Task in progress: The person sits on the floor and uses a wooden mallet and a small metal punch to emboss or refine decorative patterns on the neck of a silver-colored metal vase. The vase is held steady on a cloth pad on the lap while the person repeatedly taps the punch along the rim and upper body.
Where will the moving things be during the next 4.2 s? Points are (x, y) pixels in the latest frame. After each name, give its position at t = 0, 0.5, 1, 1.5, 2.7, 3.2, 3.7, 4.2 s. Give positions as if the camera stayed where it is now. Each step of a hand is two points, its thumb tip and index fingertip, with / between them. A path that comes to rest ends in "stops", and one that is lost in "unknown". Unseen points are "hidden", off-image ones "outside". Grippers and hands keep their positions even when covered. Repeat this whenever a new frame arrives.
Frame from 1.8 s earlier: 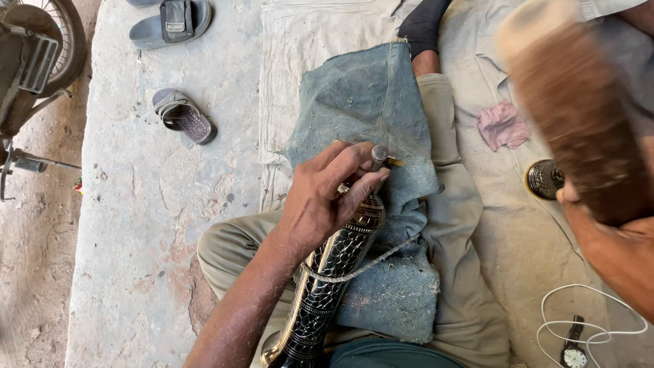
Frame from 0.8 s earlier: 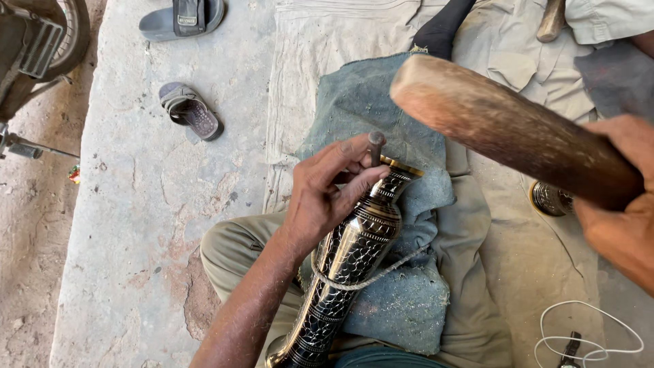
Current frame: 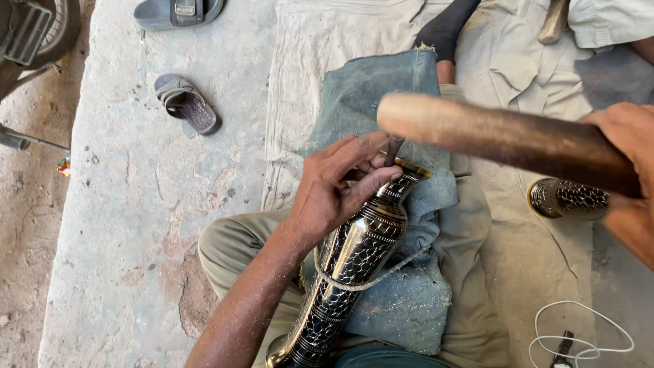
wooden mallet stick: (516, 143) (639, 151) (513, 140) (517, 153) (544, 165) (529, 190) (521, 186) (514, 189)
small metal punch: (391, 152) (392, 144) (393, 147) (397, 155) (418, 169) (408, 164) (414, 164) hidden
left hand: (396, 177)/(389, 134) (394, 177)/(391, 133) (394, 176)/(392, 135) (393, 177)/(394, 140) (410, 184)/(413, 157) (400, 179)/(408, 150) (406, 180)/(415, 149) (405, 181)/(415, 149)
right hand: (565, 145)/(563, 116) (587, 170)/(593, 160) (577, 179)/(585, 171) (584, 195)/(596, 186) (562, 226)/(581, 195) (575, 235)/(584, 191) (581, 227)/(591, 187) (581, 218)/(593, 184)

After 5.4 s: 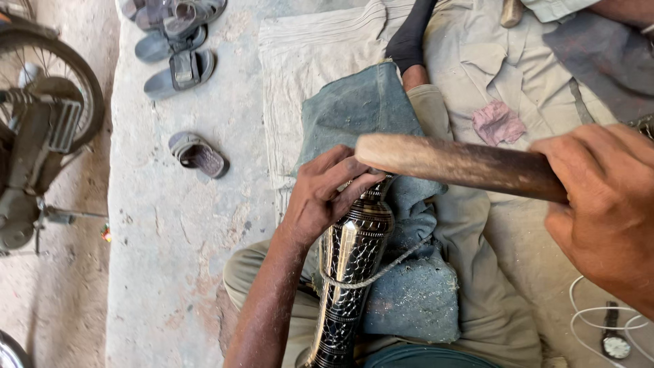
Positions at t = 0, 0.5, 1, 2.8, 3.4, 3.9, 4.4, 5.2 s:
wooden mallet stick: (465, 167) (482, 159) (494, 147) (498, 144) (485, 315) (485, 315) (454, 253) (609, 174)
small metal punch: hidden (372, 166) (379, 162) (333, 172) (291, 310) outside (333, 282) (391, 168)
engraved silver and black metal vase: (349, 276) (349, 276) (349, 276) (349, 276) (360, 262) (370, 278) (365, 283) (365, 283)
left hand: (380, 180)/(379, 160) (375, 178)/(374, 158) (380, 176)/(378, 153) (357, 190)/(342, 172) (302, 309)/(295, 303) (346, 352)/(330, 357) (359, 290)/(345, 273) (400, 189)/(394, 160)
right hand: (556, 196)/(549, 159) (547, 191)/(549, 166) (547, 186)/(557, 159) (499, 209)/(503, 186) (426, 184)/(427, 157) (445, 167)/(416, 157) (469, 312)/(451, 252) (553, 288)/(571, 264)

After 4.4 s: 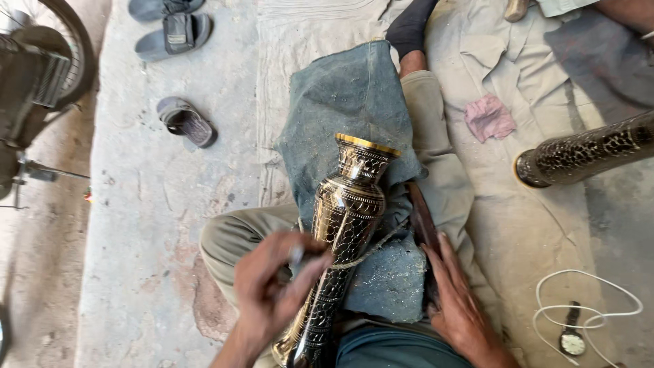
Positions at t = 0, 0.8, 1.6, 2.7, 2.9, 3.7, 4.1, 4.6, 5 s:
wooden mallet stick: (427, 240) (581, 172) (515, 145) (605, 104) (510, 144) (590, 203) (494, 149) (508, 146) (545, 195)
small metal punch: (304, 256) (372, 148) (386, 143) (390, 138) (387, 142) (389, 137) (387, 142) (374, 147) (384, 143)
left hand: (328, 266)/(317, 248) (379, 171)/(376, 140) (384, 165)/(384, 130) (385, 163)/(383, 127) (384, 163)/(382, 129) (385, 161)/(380, 126) (385, 163)/(382, 127) (381, 164)/(376, 131) (382, 163)/(380, 136)
right hand: (438, 300)/(427, 242) (518, 282)/(538, 260) (543, 209)/(555, 154) (554, 184)/(568, 164) (552, 191)/(571, 152) (539, 179)/(559, 155) (538, 177)/(558, 169) (537, 205)/(559, 182) (518, 255)/(527, 218)

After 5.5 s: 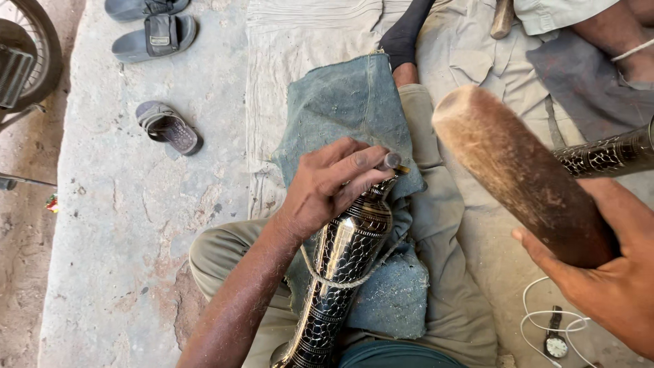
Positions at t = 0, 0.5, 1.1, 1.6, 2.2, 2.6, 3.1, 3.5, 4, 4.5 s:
wooden mallet stick: (526, 179) (558, 150) (624, 119) (526, 150) (456, 193) (557, 131) (470, 175) (505, 158) (454, 204) (491, 212)
small metal punch: (389, 162) (397, 162) (397, 157) (382, 160) (377, 159) (374, 159) (372, 158) (374, 157) (383, 162) (393, 168)
left hand: (385, 179)/(385, 150) (390, 181)/(393, 152) (392, 175)/(392, 148) (382, 176)/(384, 154) (377, 178)/(377, 153) (378, 176)/(375, 153) (377, 175)/(373, 145) (376, 176)/(373, 149) (375, 175)/(368, 149) (385, 184)/(388, 158)
right hand: (525, 231)/(546, 199) (540, 231)/(542, 195) (547, 221)/(555, 174) (527, 226)/(533, 190) (515, 233)/(519, 196) (524, 226)/(536, 190) (505, 228)/(509, 190) (514, 221)/(530, 189) (495, 254)/(510, 209) (478, 277)/(498, 235)

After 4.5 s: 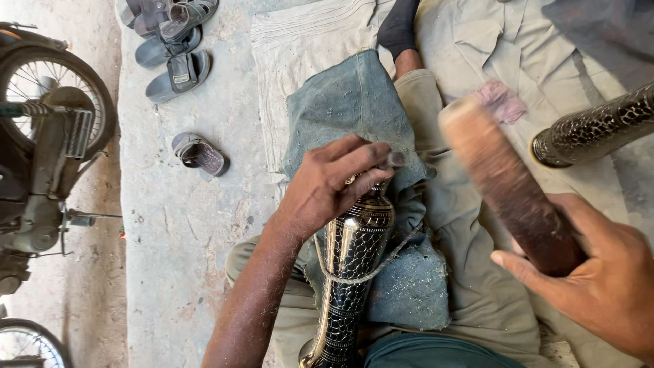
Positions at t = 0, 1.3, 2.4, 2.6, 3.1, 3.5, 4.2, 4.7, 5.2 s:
wooden mallet stick: (513, 189) (488, 181) (530, 150) (570, 127) (534, 150) (566, 135) (504, 251) (464, 275) (464, 275)
small metal punch: (393, 160) (390, 160) (391, 160) (392, 154) (389, 159) (394, 157) (298, 219) (320, 298) (303, 257)
engraved silver and black metal vase: (347, 268) (347, 268) (347, 268) (347, 268) (347, 268) (347, 268) (347, 268) (344, 265) (332, 268)
left hand: (388, 177)/(387, 151) (386, 177)/(387, 148) (386, 176)/(388, 147) (387, 173)/(386, 146) (386, 174)/(389, 144) (388, 174)/(388, 147) (330, 231)/(314, 215) (333, 316)/(326, 298) (325, 268)/(315, 263)
right hand: (507, 260)/(524, 213) (517, 218)/(534, 180) (523, 215)/(535, 170) (525, 213)/(539, 178) (520, 213)/(530, 164) (523, 206)/(541, 184) (478, 257)/(493, 229) (397, 157)/(398, 140) (474, 276)/(472, 211)

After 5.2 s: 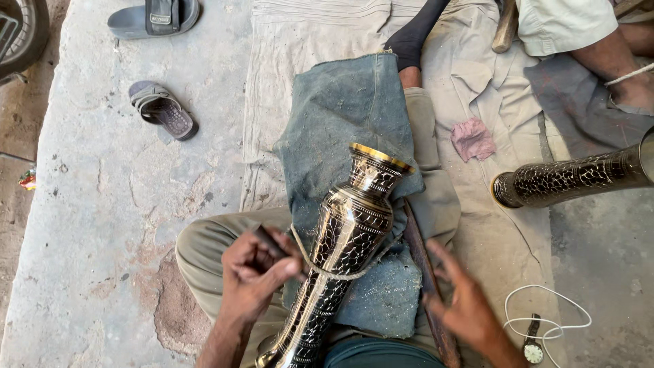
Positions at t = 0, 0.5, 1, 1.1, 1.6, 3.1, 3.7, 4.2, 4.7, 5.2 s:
wooden mallet stick: (427, 281) (544, 243) (524, 179) (552, 164) (541, 166) (630, 137) (567, 187) (437, 290) (437, 290) (458, 280)
small metal punch: (273, 246) (403, 155) (407, 158) (406, 159) (411, 158) (405, 158) (305, 167) (238, 304) (251, 278) (362, 178)
left hand: (295, 262)/(284, 255) (399, 176)/(404, 142) (396, 176)/(408, 141) (396, 176)/(407, 142) (400, 177)/(409, 143) (397, 174)/(408, 143) (330, 185)/(321, 161) (256, 311)/(246, 296) (262, 281)/(254, 268) (371, 204)/(369, 180)
right hand: (424, 291)/(435, 231) (494, 305)/(498, 251) (574, 230)/(590, 187) (584, 225)/(590, 174) (588, 225)/(581, 189) (588, 210)/(589, 173) (524, 251)/(536, 221) (419, 213)/(426, 184) (415, 186)/(422, 161) (454, 303)/(460, 253)

